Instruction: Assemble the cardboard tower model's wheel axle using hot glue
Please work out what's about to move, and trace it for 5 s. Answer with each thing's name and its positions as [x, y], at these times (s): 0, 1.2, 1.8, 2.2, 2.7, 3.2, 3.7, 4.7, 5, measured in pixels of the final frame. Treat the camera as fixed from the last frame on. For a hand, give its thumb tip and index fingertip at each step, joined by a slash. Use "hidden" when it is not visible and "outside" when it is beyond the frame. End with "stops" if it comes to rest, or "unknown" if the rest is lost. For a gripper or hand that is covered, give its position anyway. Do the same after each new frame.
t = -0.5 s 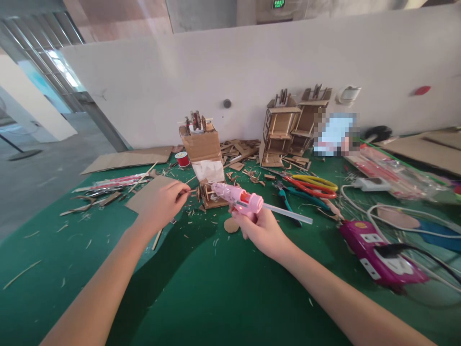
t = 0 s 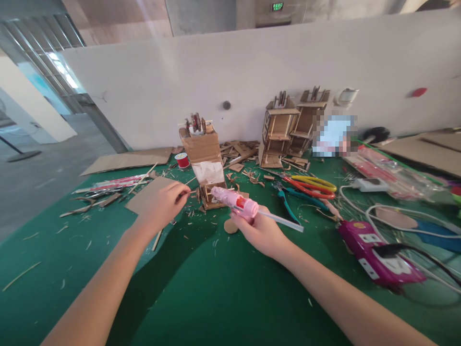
pink hot glue gun: [237, 202] [229, 210] [230, 210] [230, 210] [231, 212] [231, 213] [229, 212] [231, 211] [251, 195]
left hand: [187, 194]/[189, 195] [189, 195]/[190, 197] [190, 197]/[192, 198] [190, 199]/[192, 202] [190, 200]/[191, 205] [189, 199]/[191, 204] [190, 199]/[189, 206] [189, 194]/[186, 206] [192, 197]/[187, 201]
right hand: [234, 214]/[240, 222] [234, 221]/[238, 227] [234, 222]/[238, 227] [234, 223]/[238, 229] [235, 224]/[238, 228] [234, 224]/[240, 230] [233, 224]/[238, 230] [233, 223]/[239, 230] [244, 207]/[248, 213]

